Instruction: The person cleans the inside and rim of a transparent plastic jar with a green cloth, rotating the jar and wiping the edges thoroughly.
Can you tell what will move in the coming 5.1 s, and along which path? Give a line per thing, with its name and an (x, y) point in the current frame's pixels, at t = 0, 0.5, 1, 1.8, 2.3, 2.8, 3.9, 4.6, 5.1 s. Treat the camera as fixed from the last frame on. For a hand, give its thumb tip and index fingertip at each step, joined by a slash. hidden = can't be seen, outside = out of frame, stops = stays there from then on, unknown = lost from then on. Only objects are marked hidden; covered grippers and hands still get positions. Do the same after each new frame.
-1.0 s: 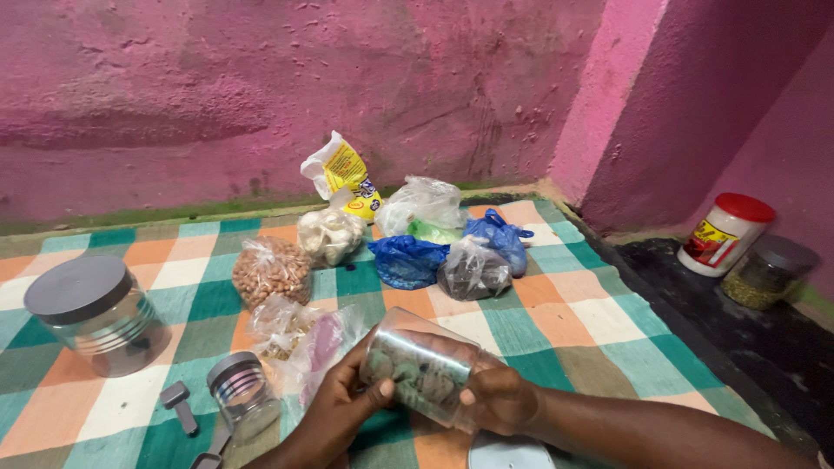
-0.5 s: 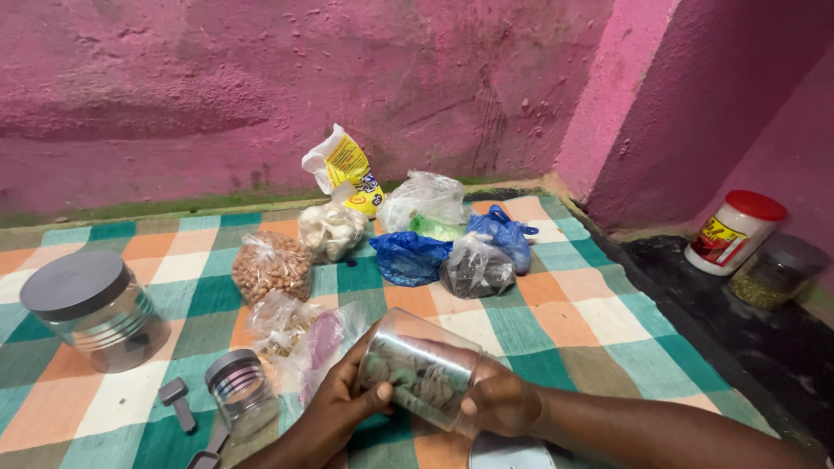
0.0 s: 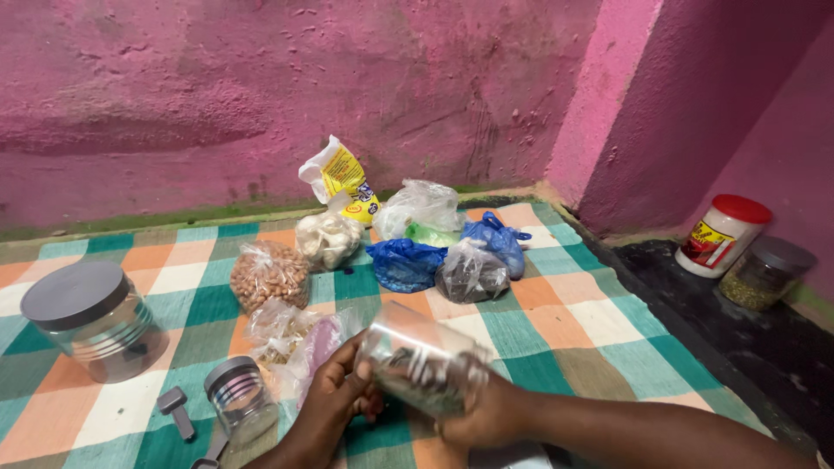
transparent plastic jar: (421, 361) (416, 371) (415, 381) (367, 343) (406, 384) (402, 384) (403, 386) (375, 344) (396, 377)
green cloth: (424, 378) (433, 397) (441, 415) (460, 315) (448, 329) (445, 329) (450, 340) (458, 319) (420, 398)
left hand: (371, 363)/(379, 332) (382, 384)/(376, 319) (379, 387)/(376, 323) (327, 340)/(322, 316) (378, 398)/(364, 336) (367, 373)/(368, 338) (364, 370)/(371, 339) (324, 341)/(333, 321) (355, 363)/(357, 329)
right hand: (446, 429)/(394, 374) (443, 432)/(401, 393) (441, 464)/(415, 424) (455, 359)/(449, 336) (459, 311)/(442, 334) (465, 353)/(454, 350) (463, 323)/(451, 346) (468, 293)/(466, 290) (430, 409)/(398, 400)

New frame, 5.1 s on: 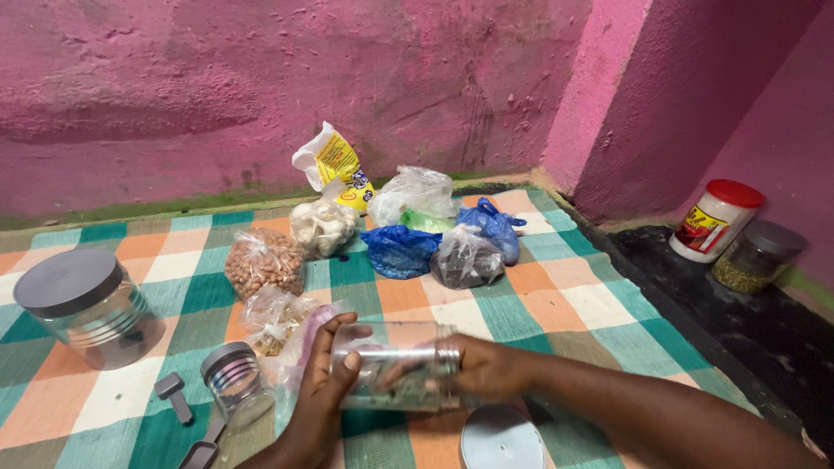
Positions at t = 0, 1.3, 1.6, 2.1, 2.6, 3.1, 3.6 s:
transparent plastic jar: (394, 366) (416, 374) (428, 397) (389, 336) (396, 339) (368, 338) (371, 337)
green cloth: (417, 386) (456, 338) (429, 351) (434, 291) (419, 303) (386, 338) (391, 348)
left hand: (353, 353)/(354, 319) (354, 364)/(378, 329) (378, 399)/(392, 351) (375, 368)/(372, 366) (396, 392)/(402, 374) (390, 389)/(394, 381) (392, 391)/(399, 383)
right hand: (427, 395)/(396, 388) (454, 291)/(446, 304) (435, 311)/(423, 320) (448, 348)/(437, 312) (429, 314)/(417, 293) (413, 370)/(391, 329) (416, 384)/(399, 337)

